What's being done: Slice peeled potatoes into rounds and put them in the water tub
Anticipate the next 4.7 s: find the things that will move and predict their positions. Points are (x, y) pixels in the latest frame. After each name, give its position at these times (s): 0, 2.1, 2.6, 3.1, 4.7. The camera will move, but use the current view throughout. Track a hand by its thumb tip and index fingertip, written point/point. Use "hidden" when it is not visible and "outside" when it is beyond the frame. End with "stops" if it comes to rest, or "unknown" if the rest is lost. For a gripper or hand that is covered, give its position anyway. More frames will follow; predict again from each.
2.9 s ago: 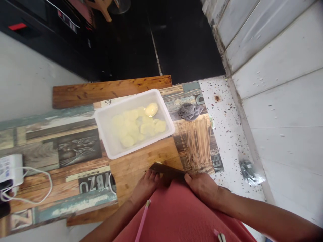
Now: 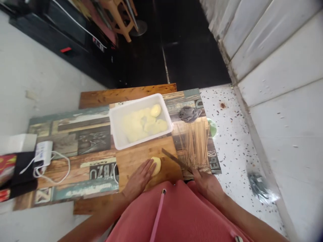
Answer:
dark-bladed cleaver: (181, 163) (169, 168) (164, 162) (169, 169) (164, 162)
left hand: (150, 173)/(157, 165) (151, 173)/(155, 172) (152, 174)/(159, 166) (153, 174)/(157, 170) (152, 174)/(158, 167)
right hand: (196, 177)/(190, 169) (185, 176)/(180, 175) (176, 169)/(173, 167) (185, 177)/(181, 178) (177, 169)/(174, 168)

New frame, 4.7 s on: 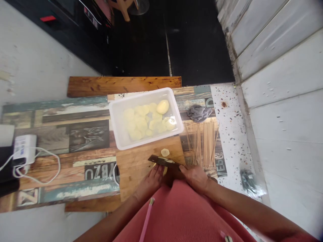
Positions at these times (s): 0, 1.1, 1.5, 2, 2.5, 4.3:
dark-bladed cleaver: (172, 165) (187, 167) (193, 165) (194, 165) (180, 171) (173, 165)
left hand: (158, 177)/(164, 169) (172, 167)/(169, 156) (166, 154)/(169, 151) (167, 152)/(167, 153) (159, 180)/(165, 171) unknown
right hand: (186, 173)/(182, 171) (205, 184)/(197, 176) (208, 181)/(201, 176) (210, 181)/(203, 176) (198, 183)/(191, 178) (187, 173)/(184, 172)

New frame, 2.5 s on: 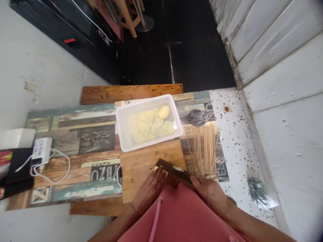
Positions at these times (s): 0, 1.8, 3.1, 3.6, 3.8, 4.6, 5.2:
dark-bladed cleaver: (180, 173) (173, 168) (173, 170) (177, 177) (177, 177) (173, 174) (175, 175)
right hand: (197, 185)/(190, 181) (187, 176)/(183, 175) (188, 177)/(185, 177) (195, 186)/(192, 188) (195, 185)/(192, 188) (190, 182)/(188, 183) (191, 183)/(188, 182)

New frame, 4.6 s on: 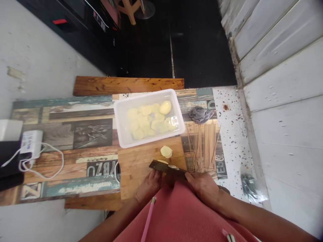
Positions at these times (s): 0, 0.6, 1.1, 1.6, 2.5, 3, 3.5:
right hand: (191, 180)/(189, 180) (192, 181)/(189, 180) (191, 182)/(189, 184) (196, 186)/(193, 187) (185, 175)/(182, 174) (195, 185)/(192, 187) (185, 177)/(184, 177)

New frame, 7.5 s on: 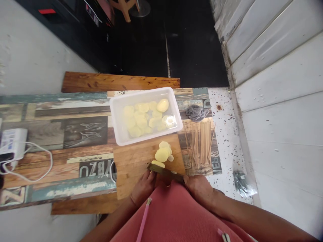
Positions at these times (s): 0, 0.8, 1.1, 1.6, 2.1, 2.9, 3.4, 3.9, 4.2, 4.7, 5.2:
dark-bladed cleaver: (172, 175) (173, 157) (184, 148) (192, 152) (191, 155) (193, 155) (194, 156) (192, 160) (192, 160) (189, 160) (189, 161)
peeled potato: (157, 167) (158, 168) (156, 174) stops
bunch of large potato rounds: (161, 155) (161, 155) (161, 155) (160, 157) (138, 136) hidden hidden hidden hidden hidden hidden
bunch of smaller potato rounds: (166, 149) (166, 149) (166, 149) (166, 149) (166, 149) (169, 154) (163, 151) hidden hidden hidden hidden
left hand: (152, 178)/(158, 171) (154, 178)/(159, 171) (156, 161)/(157, 152) (157, 159)/(155, 159) (137, 138)/(140, 132) (166, 154)/(172, 149) (164, 152)/(165, 146) unknown
right hand: (187, 181)/(185, 183) (185, 165)/(188, 169) (195, 159)/(195, 162) (201, 164)/(201, 168) (199, 167)/(199, 168) (202, 169)/(201, 170) (203, 170)/(201, 171) (201, 173)/(200, 175) stops

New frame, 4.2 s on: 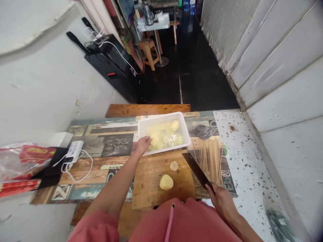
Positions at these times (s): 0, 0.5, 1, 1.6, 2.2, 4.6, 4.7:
dark-bladed cleaver: (199, 173) (196, 173) (197, 174) (191, 174) (183, 181) (183, 185) (184, 184)
peeled potato: (166, 182) (166, 182) (166, 182) (166, 182) (170, 176) (172, 175) (173, 175)
left hand: (151, 139)/(151, 139) (170, 169)/(172, 166) (174, 171)/(176, 170) (162, 181)/(158, 173) (170, 177)/(168, 172) (169, 187)/(172, 184) (169, 186)/(172, 183)
right hand: (207, 185)/(208, 191) (205, 186)/(207, 191) (206, 187)/(208, 193) (201, 187)/(203, 193) (193, 191)/(194, 194) (201, 195)/(200, 197) (200, 193)/(198, 196)

